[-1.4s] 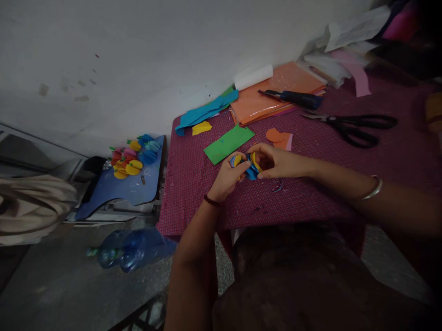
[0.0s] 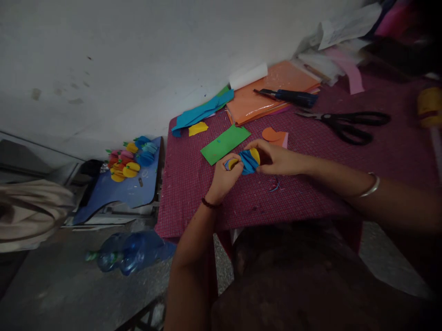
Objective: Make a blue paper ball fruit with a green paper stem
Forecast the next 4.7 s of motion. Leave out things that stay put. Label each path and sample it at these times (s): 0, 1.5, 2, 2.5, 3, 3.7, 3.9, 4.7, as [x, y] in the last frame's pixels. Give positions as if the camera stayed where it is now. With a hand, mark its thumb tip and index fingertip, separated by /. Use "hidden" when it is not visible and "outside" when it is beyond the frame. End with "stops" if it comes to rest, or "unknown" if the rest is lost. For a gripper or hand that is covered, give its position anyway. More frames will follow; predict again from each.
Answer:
blue paper circles: [247, 163] [251, 158] [252, 157] [252, 156] [253, 157] [247, 156] [246, 156] [250, 154]
yellow paper circles: hidden [260, 152] [259, 149] [258, 147] [258, 144] [256, 143] [257, 145] [264, 145]
left hand: [242, 164]/[242, 166] [246, 162]/[245, 165] [241, 163]/[240, 164] [237, 157]/[238, 161] [247, 162]/[243, 166] [235, 158]/[231, 161] [236, 158]/[231, 157] [241, 157]/[237, 164]

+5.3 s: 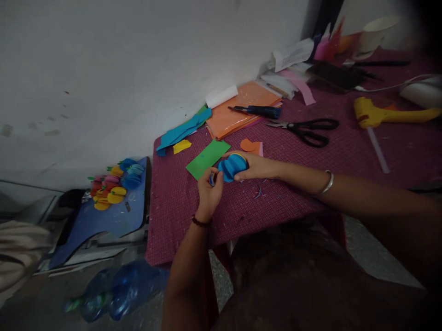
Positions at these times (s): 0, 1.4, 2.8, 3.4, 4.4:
blue paper circles: [231, 167] [232, 170] [224, 172] [228, 166] [225, 168]
yellow paper circles: [241, 157] [241, 160] [233, 171] [235, 154] [236, 175]
right hand: [233, 180]/[224, 158] [233, 178]/[225, 163] [233, 171]/[223, 165] [232, 168]/[228, 151] [231, 170]/[236, 175]

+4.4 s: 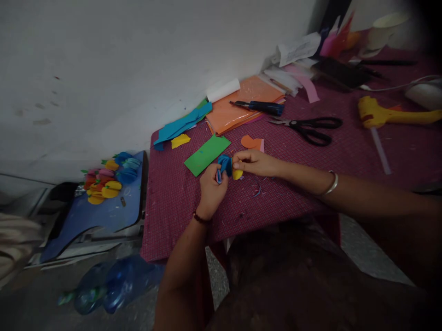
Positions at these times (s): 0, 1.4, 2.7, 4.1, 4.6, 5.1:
blue paper circles: [225, 165] [228, 165] [225, 169] [234, 170] [228, 168] [226, 168]
yellow paper circles: [237, 172] [236, 171] [238, 171] [225, 165] [219, 166] [226, 171]
stack of multicolored paper cutouts: [218, 176] [219, 176] [208, 173] stops
right hand: [232, 166]/[237, 172] [233, 170]/[237, 172] [232, 161]/[236, 167] [237, 155]/[237, 154] [231, 170]/[236, 167] [232, 167]/[235, 159]

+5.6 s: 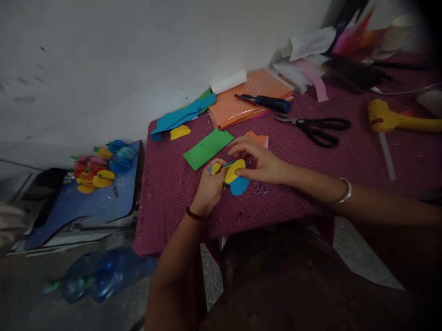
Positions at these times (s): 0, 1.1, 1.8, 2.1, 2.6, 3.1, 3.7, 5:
blue paper circles: [239, 184] [237, 181] [237, 182] [237, 183] [235, 184] [241, 182] [243, 181] [240, 173]
yellow paper circles: [235, 171] [239, 161] [238, 164] [237, 166] [237, 165] [239, 166] [241, 165] [238, 161]
stack of multicolored paper cutouts: [215, 169] [217, 173] [218, 171] [217, 171] [214, 172] [218, 175] stops
left hand: [234, 167]/[225, 168] [234, 169]/[230, 170] [233, 168]/[229, 170] [233, 169]/[229, 171] [230, 172]/[225, 171] [239, 175]/[230, 169] [238, 175]/[229, 170] [241, 176]/[231, 178]
right hand: [236, 173]/[230, 158] [235, 166]/[235, 162] [233, 169]/[234, 165] [238, 171]/[233, 167] [238, 167]/[242, 165] [237, 168]/[241, 168] [239, 166]/[244, 167] [237, 165]/[245, 166]

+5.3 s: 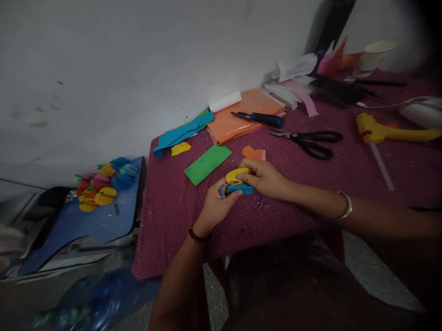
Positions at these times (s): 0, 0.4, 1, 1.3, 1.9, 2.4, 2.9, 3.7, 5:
blue paper circles: [240, 188] [236, 186] [235, 183] [234, 179] [230, 176] [233, 185] [237, 187] [235, 185] [236, 189]
yellow paper circles: [237, 176] [234, 175] [239, 166] [238, 172] [239, 176] [239, 177] [237, 175] [241, 177] [241, 172]
stack of multicolored paper cutouts: [223, 190] [223, 193] [208, 184] [228, 190] [224, 188] [220, 185] [221, 184] [222, 185] [216, 184]
left hand: [244, 191]/[239, 185] [224, 190]/[229, 187] [223, 178]/[220, 182] [247, 190]/[235, 188] [241, 186]/[235, 188] [237, 182]/[229, 169] [241, 188]/[231, 177] [240, 188]/[229, 170] [232, 191]/[229, 173]
right hand: [237, 178]/[246, 178] [239, 176]/[235, 173] [237, 173]/[239, 169] [235, 177]/[239, 174] [234, 181]/[238, 178] [235, 182]/[235, 177] [236, 182]/[237, 174] [237, 195]/[228, 177] [247, 174]/[237, 165]

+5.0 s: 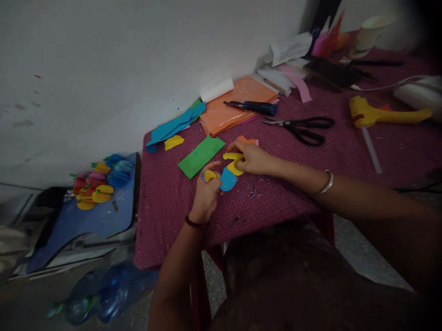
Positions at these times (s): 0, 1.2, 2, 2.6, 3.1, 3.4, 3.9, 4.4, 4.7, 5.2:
blue paper circles: [228, 180] [235, 180] [220, 161] [240, 151] [235, 157] [233, 163] [233, 166] [232, 164] [232, 164] [233, 160]
yellow paper circles: [234, 163] hidden [166, 147] stops
stack of multicolored paper cutouts: [209, 176] [218, 175] [199, 171] [220, 166] [213, 173] [214, 169] stops
left hand: [224, 182]/[221, 165] [229, 182]/[231, 173] [215, 168]/[208, 161] [203, 152]/[225, 149] [217, 158]/[216, 156] [229, 162]/[222, 163] [225, 164]/[221, 159] [232, 168]/[226, 161] [231, 169]/[226, 164] [231, 165]/[226, 159]

